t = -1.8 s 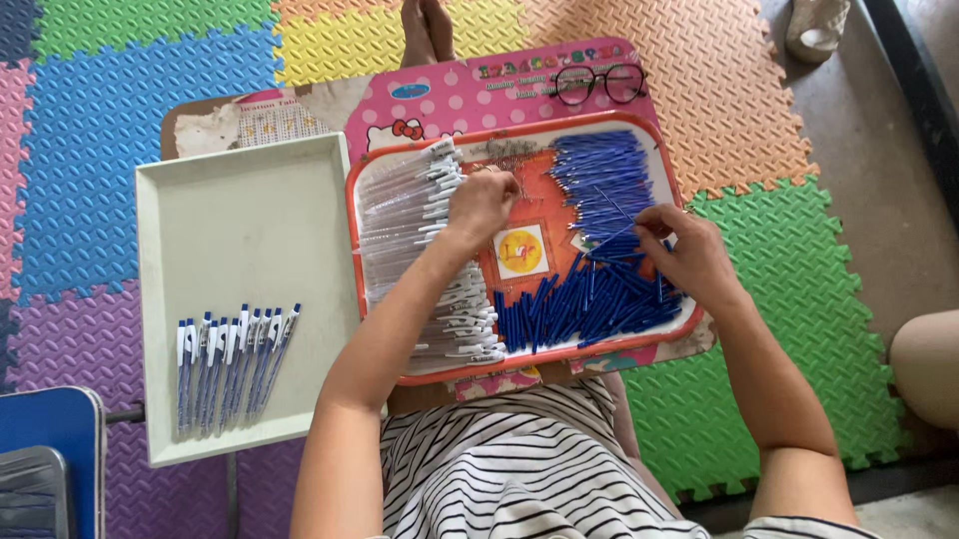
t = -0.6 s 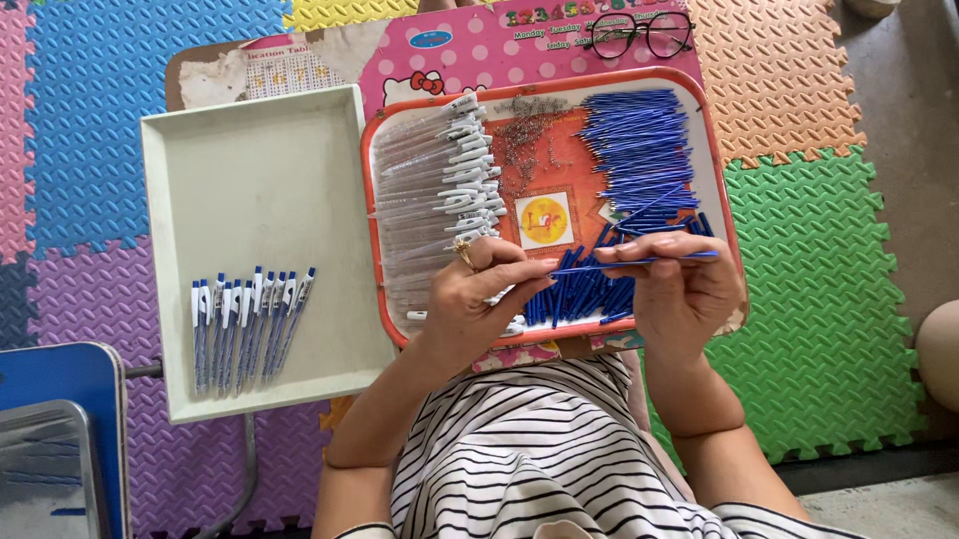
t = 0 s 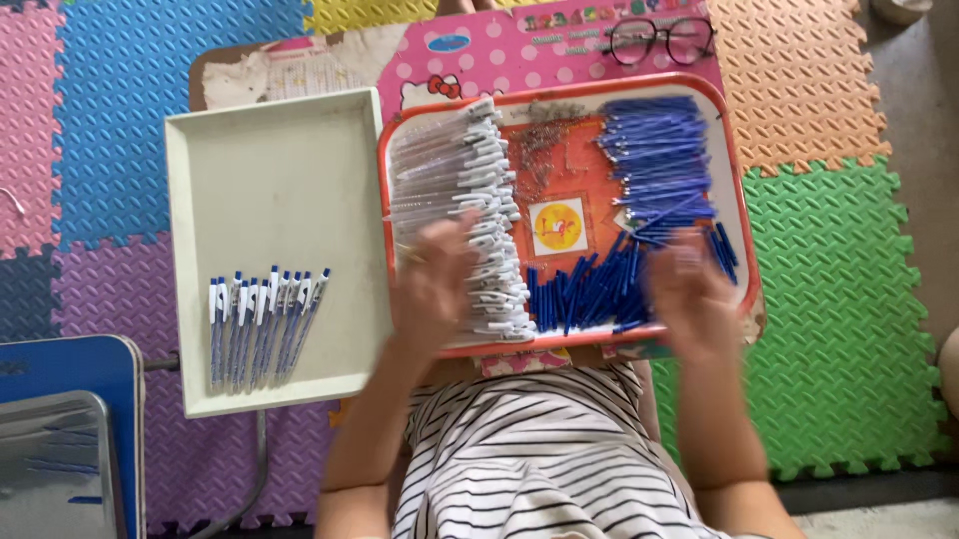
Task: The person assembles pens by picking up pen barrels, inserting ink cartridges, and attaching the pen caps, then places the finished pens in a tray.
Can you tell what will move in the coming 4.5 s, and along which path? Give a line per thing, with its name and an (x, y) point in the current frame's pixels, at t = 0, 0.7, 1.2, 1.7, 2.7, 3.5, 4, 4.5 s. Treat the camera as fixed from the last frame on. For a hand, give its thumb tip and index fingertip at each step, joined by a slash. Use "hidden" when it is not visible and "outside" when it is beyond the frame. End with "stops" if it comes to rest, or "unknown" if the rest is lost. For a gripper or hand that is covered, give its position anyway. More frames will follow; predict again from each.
thin blue ink cartridge: (665, 265) (690, 261) (615, 242) (620, 249) hidden hidden hidden hidden
clear pen barrel with white clip: hidden hidden (473, 260) (480, 269) (404, 323) (428, 317) (472, 303) (496, 292)
blue pen plunger cap: hidden hidden hidden hidden hidden hidden (597, 295) (547, 308)
left hand: (467, 250)/(476, 216) (448, 211)/(462, 203) (480, 271)/(508, 250) (489, 280)/(515, 260) (411, 320)/(363, 305) (437, 318)/(399, 297) (495, 316)/(482, 293) (517, 308)/(501, 277)
right hand: (693, 262)/(699, 246) (712, 250)/(705, 234) (651, 238)/(640, 228) (622, 250)/(615, 246) (675, 173)/(662, 167) (592, 261)/(582, 255) (579, 303)/(573, 292) (568, 332)/(563, 311)

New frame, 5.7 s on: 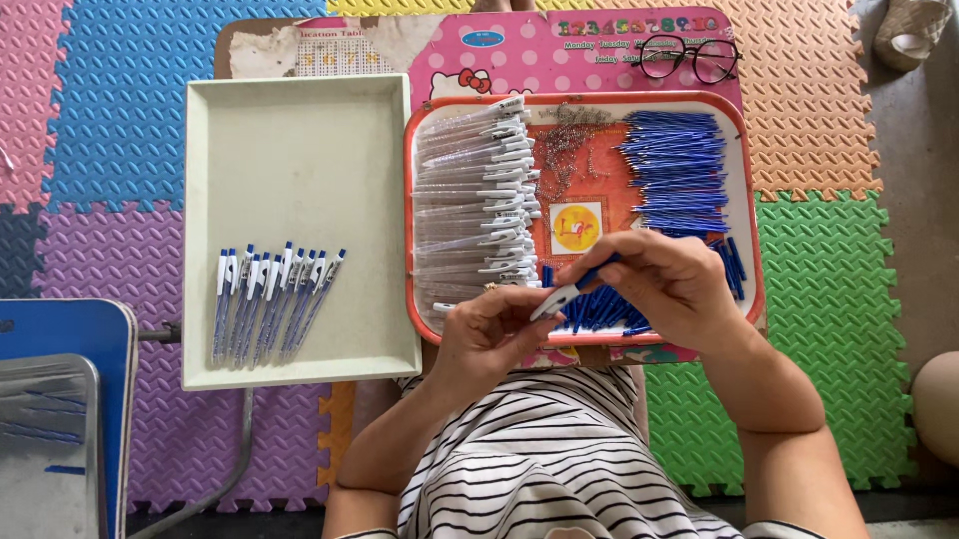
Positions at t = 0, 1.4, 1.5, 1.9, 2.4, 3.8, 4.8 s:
clear pen barrel with white clip: (542, 310) (561, 280) (561, 285) (564, 287) (570, 283) stops
blue pen plunger cap: (595, 274) (599, 236) (597, 240) (599, 243) (603, 235) stops
left hand: (554, 328)/(555, 297) (560, 315)/(573, 272) (562, 316)/(577, 272) (565, 322)/(580, 277) (571, 317)/(587, 270) (576, 319)/(593, 265) (577, 315)/(589, 262)
right hand: (603, 268)/(586, 261) (593, 245)/(567, 214) (591, 246)/(564, 222) (598, 250)/(569, 222) (610, 233)/(605, 218) (615, 231)/(613, 224) (609, 233)/(602, 224)

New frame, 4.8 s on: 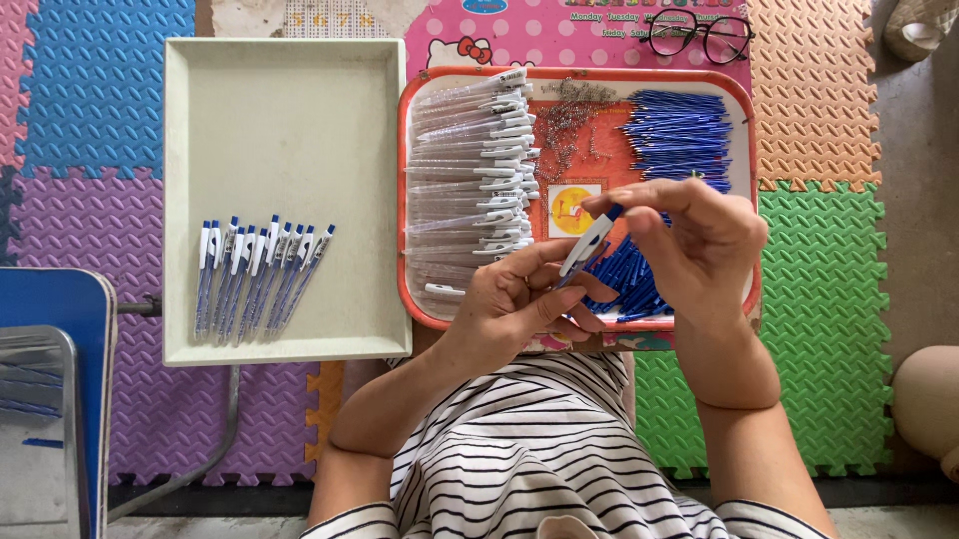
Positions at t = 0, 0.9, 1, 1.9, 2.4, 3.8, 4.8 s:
clear pen barrel with white clip: (575, 264) (573, 258) (579, 261) (548, 255) (540, 243) (521, 238) (474, 240)
blue pen plunger cap: (614, 211) (607, 211) (617, 214) (581, 208) (565, 203) (539, 195) (480, 194)
left hand: (579, 301)/(594, 246) (577, 298)/(592, 244) (581, 300)/(597, 243) (564, 268)/(564, 224) (544, 257)/(545, 218) (533, 264)/(529, 211) (487, 261)/(483, 211)
right hand: (618, 216)/(610, 206) (608, 215)/(604, 207) (614, 216)/(608, 211) (635, 191)/(515, 217) (537, 264)/(497, 217) (509, 259)/(549, 149) (531, 260)/(522, 257)

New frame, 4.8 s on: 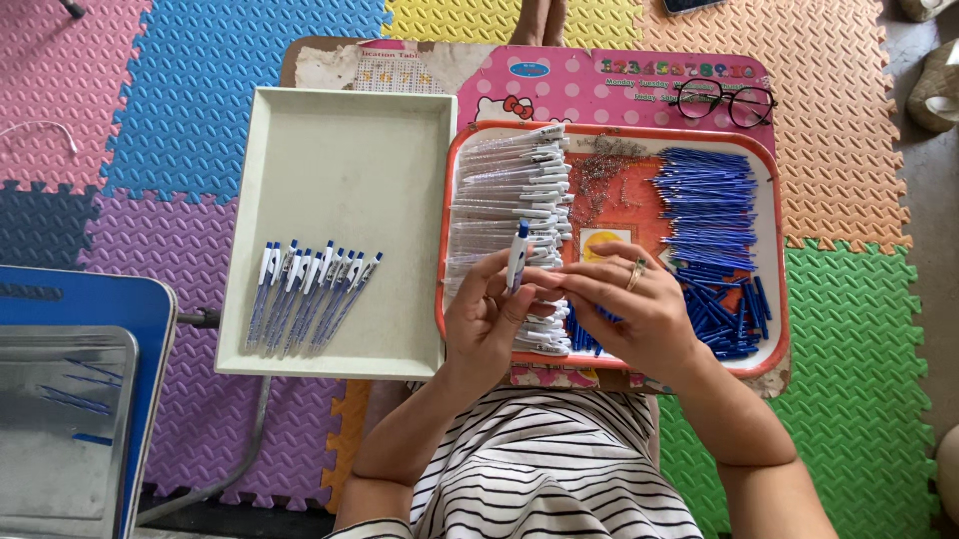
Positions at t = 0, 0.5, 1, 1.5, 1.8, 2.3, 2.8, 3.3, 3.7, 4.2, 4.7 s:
clear pen barrel with white clip: (515, 271) (489, 255) (498, 261) (382, 251) (302, 279) hidden hidden hidden hidden hidden hidden
blue pen plunger cap: (523, 231) (486, 213) (499, 225) (382, 217) (308, 242) hidden hidden hidden hidden hidden hidden
thin blue ink cartridge: hidden hidden hidden hidden hidden hidden hidden hidden hidden (625, 268) (571, 312)
small metal spring: hidden hidden hidden hidden hidden hidden hidden hidden hidden (592, 257) (537, 282)
left hand: (526, 291)/(525, 245) (505, 282)/(499, 234) (510, 286)/(501, 241) (395, 266)/(379, 241) (305, 286)/(294, 267) (379, 289)/(380, 257) (365, 289)/(367, 273) (610, 208)/(615, 201) (609, 212)/(613, 209) (589, 270)/(594, 255) (540, 296)/(537, 282)
right hand: (566, 292)/(559, 288) (575, 238)/(555, 229) (546, 265)/(537, 266) (591, 235)/(565, 220) (598, 241)/(604, 195) (760, 254)/(757, 234) (747, 270)/(754, 283) (711, 226)/(700, 219) (721, 227)/(715, 234) (627, 283)/(625, 258) (584, 323)/(580, 302)

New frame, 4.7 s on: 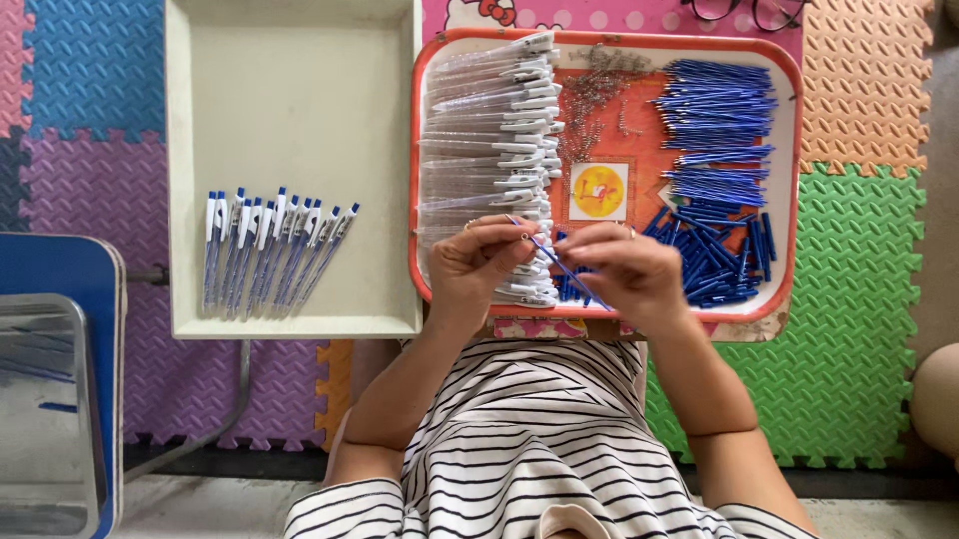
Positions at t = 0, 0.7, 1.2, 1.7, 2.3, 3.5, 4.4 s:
thin blue ink cartridge: (562, 265) (628, 261) (608, 242) (681, 249) (665, 237) (687, 252) hidden
clear pen barrel with white clip: hidden hidden hidden hidden hidden (529, 214) (536, 271)
small metal spring: (523, 231) (546, 266) (564, 254) (647, 251) (630, 239) (611, 240) hidden
left hand: (526, 247)/(523, 231) (536, 271)/(534, 263) (554, 257)/(554, 254) (487, 159)/(506, 139) (493, 145)/(499, 145) (535, 243)/(555, 224) (521, 287)/(529, 268)
right hand: (576, 276)/(572, 254) (642, 257)/(617, 259) (592, 241)/(570, 249) (687, 252)/(679, 238) (672, 242)/(665, 231) (679, 257)/(678, 249) (555, 270)/(540, 220)

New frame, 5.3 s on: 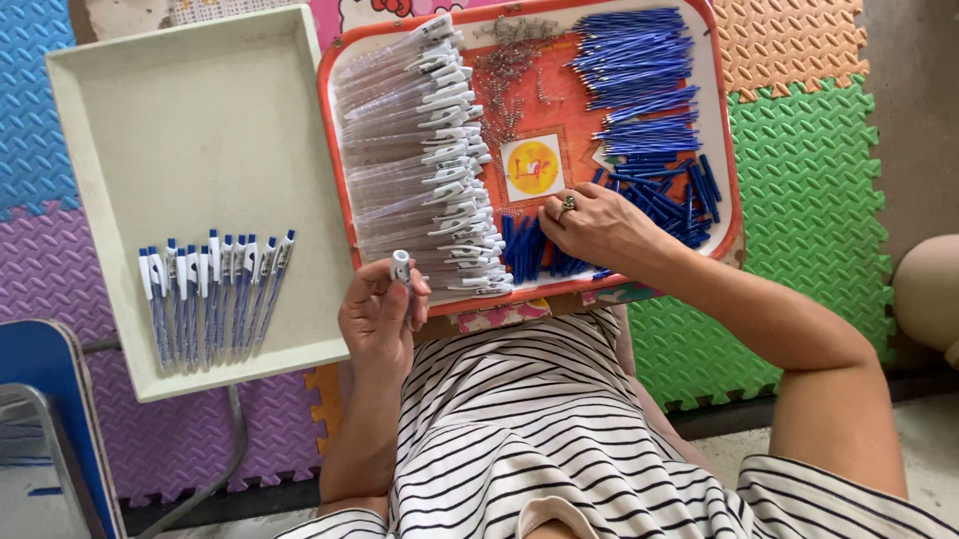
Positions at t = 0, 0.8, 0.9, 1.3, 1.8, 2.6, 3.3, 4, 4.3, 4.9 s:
clear pen barrel with white clip: (402, 279) (477, 278) (458, 276) (448, 272) (439, 269) (428, 264) (406, 261) (427, 277) (438, 280) (436, 272)
blue pen plunger cap: hidden (559, 255) (502, 267) (492, 265) (492, 270) (488, 267) (490, 265) (476, 232) (475, 245) (472, 229)
left hand: (399, 283)/(406, 263) (507, 280)/(500, 270) (492, 277)/(485, 268) (485, 275)/(477, 266) (483, 279)/(477, 268) (467, 274)/(462, 265) (472, 281)/(458, 266) (437, 281)/(461, 246) (450, 283)/(474, 255) (453, 275)/(477, 247)
right hand: (550, 212)/(549, 217) (540, 251)/(524, 240) (538, 182)/(521, 163) (546, 220)/(518, 201) (529, 266)/(503, 237) outside (493, 275)/(487, 242) (500, 221)/(484, 203) (479, 228)/(484, 216) (456, 232)/(461, 218)

